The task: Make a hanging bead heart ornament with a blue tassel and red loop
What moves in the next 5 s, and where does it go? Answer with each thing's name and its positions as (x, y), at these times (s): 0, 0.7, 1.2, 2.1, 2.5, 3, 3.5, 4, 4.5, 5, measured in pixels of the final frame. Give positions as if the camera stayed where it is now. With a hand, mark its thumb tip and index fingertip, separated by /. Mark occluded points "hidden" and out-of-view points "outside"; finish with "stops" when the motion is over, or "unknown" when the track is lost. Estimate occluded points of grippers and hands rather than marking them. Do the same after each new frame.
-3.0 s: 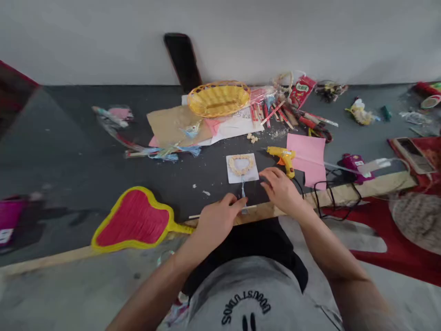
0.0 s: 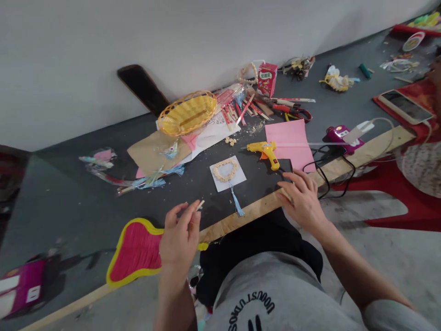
thin wooden stick: (187, 212) (181, 236) (195, 205) (196, 205) (180, 205) (175, 192) (162, 205) (169, 198) (164, 198) (171, 201)
red-handled pruning shears: (283, 108) (283, 108) (283, 108) (283, 108) (283, 108) (277, 101) (286, 100) (284, 108) (271, 160) (276, 160)
left hand: (197, 213)/(197, 202) (199, 216)/(201, 212) (218, 196)/(221, 191) (223, 191)/(226, 191) (209, 190)/(215, 188) (201, 178)/(204, 177) (183, 187)/(189, 185) (187, 182)/(193, 179) (183, 182)/(189, 179) (188, 184)/(193, 181)
right hand: (281, 193)/(277, 186) (262, 193)/(256, 190) (234, 173)/(231, 173) (228, 189)/(227, 189) (238, 174)/(230, 170) (283, 104)/(283, 104) (287, 105)/(291, 104) (279, 112)/(278, 119) (265, 177)/(261, 173) (262, 182)/(262, 179)

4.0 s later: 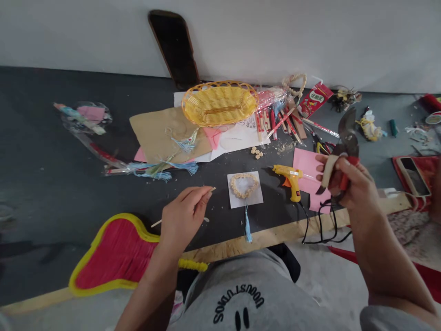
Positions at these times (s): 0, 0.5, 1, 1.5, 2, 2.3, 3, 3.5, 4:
thin wooden stick: (183, 208) (179, 209) (187, 215) (209, 209) (221, 216) (222, 218) (212, 228) (218, 228) (212, 234)
red-handled pruning shears: (343, 156) (301, 196) (309, 201) (282, 209) (255, 215) (253, 218) (241, 222) (243, 219) (238, 230)
left hand: (208, 194)/(213, 189) (205, 194)/(210, 189) (211, 199)/(215, 194) (221, 201)/(224, 196) (233, 213)/(233, 213) (236, 216)/(238, 215) (221, 226)/(226, 232) (233, 226)/(231, 226) (226, 236)/(224, 230)
right hand: (337, 159)/(329, 162) (290, 212)/(287, 206) (288, 218)/(290, 215) (283, 221)/(269, 214) (267, 232)/(258, 230) (260, 237)/(258, 236) (255, 237)/(240, 215) (257, 235)/(243, 214) (252, 243)/(236, 216)

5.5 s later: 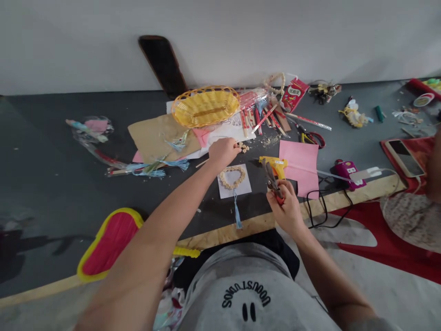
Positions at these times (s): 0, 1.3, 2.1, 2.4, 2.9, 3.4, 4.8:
thin wooden stick: (214, 155) (192, 202) (192, 214) (196, 218) (198, 215) (196, 228) (189, 248)
red-handled pruning shears: (274, 186) (227, 199) (227, 211) (229, 214) (228, 212) (227, 221) (228, 220)
left hand: (238, 150)/(234, 150) (203, 196)/(206, 198) (204, 208)/(209, 211) (207, 215)/(205, 218) (210, 213)/(211, 211) (210, 222)/(208, 220) (205, 227)/(206, 225)
right hand: (270, 192)/(271, 195) (235, 211)/(233, 206) (237, 220)/(224, 204) (241, 223)/(223, 203) (243, 222)/(228, 204) (241, 229)/(224, 210) (241, 226)/(223, 209)

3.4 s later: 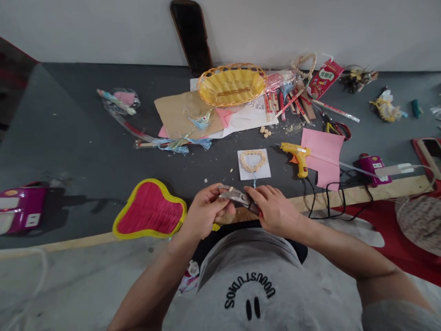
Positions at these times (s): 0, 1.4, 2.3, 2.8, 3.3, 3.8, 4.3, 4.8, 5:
thin wooden stick: (221, 200) (217, 217) (220, 191) (213, 188) (217, 196) (213, 190) (224, 180) (227, 183) (229, 185)
red-handled pruning shears: (247, 200) (248, 199) (244, 192) (254, 179) (249, 187) (250, 190) (266, 175) (251, 185) (252, 186)
left hand: (235, 197)/(231, 195) (233, 200)/(231, 199) (232, 185)/(226, 192) (226, 177)/(222, 177) (232, 177)/(226, 176) (228, 172)/(226, 168) (230, 174)/(231, 172) (241, 179)/(239, 183) (241, 180)/(241, 185)
right hand: (260, 209)/(244, 190) (261, 207)/(244, 189) (253, 203)/(243, 193) (257, 192)/(256, 186) (246, 205)/(254, 205) (254, 209)/(254, 209) (269, 191)/(265, 186) (263, 196)/(256, 192) (263, 197)/(256, 191)

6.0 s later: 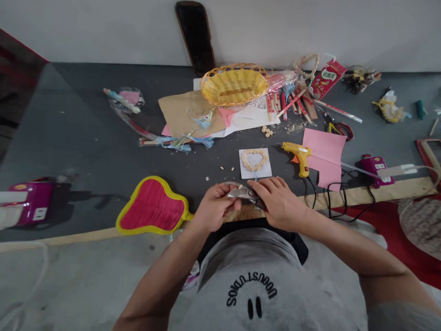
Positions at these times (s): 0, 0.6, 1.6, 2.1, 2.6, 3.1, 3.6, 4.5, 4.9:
thin wooden stick: (231, 195) hidden (230, 196) (230, 194) (229, 192) (223, 190) hidden hidden (195, 151)
red-handled pruning shears: (252, 196) (250, 187) (251, 199) (250, 192) (250, 195) (253, 184) (296, 162) (309, 166) (308, 166)
left hand: (243, 198)/(239, 200) (242, 186)/(241, 188) (241, 199)/(239, 198) (240, 191)/(241, 190) (243, 193)/(241, 193) (234, 182)/(230, 189) (222, 157)/(223, 155) (218, 141)/(220, 139) (220, 141)/(220, 143)
right hand: (262, 204)/(248, 183) (262, 197)/(249, 178) (262, 207)/(246, 185) (261, 202)/(248, 184) (261, 204)/(246, 187) (259, 194)/(252, 189) (287, 169)/(285, 157) (301, 172)/(292, 182) (299, 172)/(291, 181)

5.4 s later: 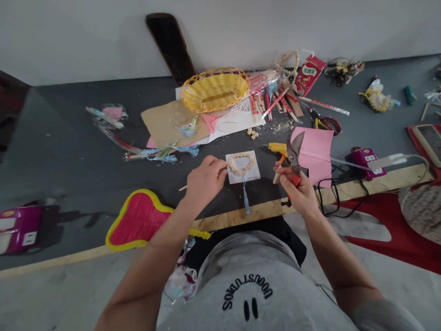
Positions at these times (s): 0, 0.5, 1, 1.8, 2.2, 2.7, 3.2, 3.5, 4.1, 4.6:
thin wooden stick: (201, 178) (217, 180) (218, 179) (213, 200) (216, 206) (217, 196) (201, 187) (200, 189) (202, 193) (202, 197)
red-handled pruning shears: (293, 165) (285, 171) (286, 170) (279, 168) (277, 168) (279, 173) (238, 189) (232, 192) (232, 196) (234, 197)
white card with bead heart and blue tassel: (243, 166) (243, 166) (241, 165) (231, 159) stops
left hand: (224, 170)/(225, 166) (245, 175)/(243, 170) (242, 171)/(240, 168) (242, 195)/(242, 185) (244, 202)/(245, 191) (230, 199)/(236, 186) (210, 184)/(212, 186) (209, 185)/(213, 188) (208, 189)/(213, 192) (213, 196)/(214, 199)
right hand: (281, 176)/(277, 173) (276, 183)/(271, 180) (276, 183)/(271, 181) (272, 183)/(267, 182) (270, 184)/(265, 183) (271, 188)/(265, 182) (249, 201)/(243, 199) (240, 203)/(236, 200) (237, 205)/(229, 186) (246, 205)/(231, 190)

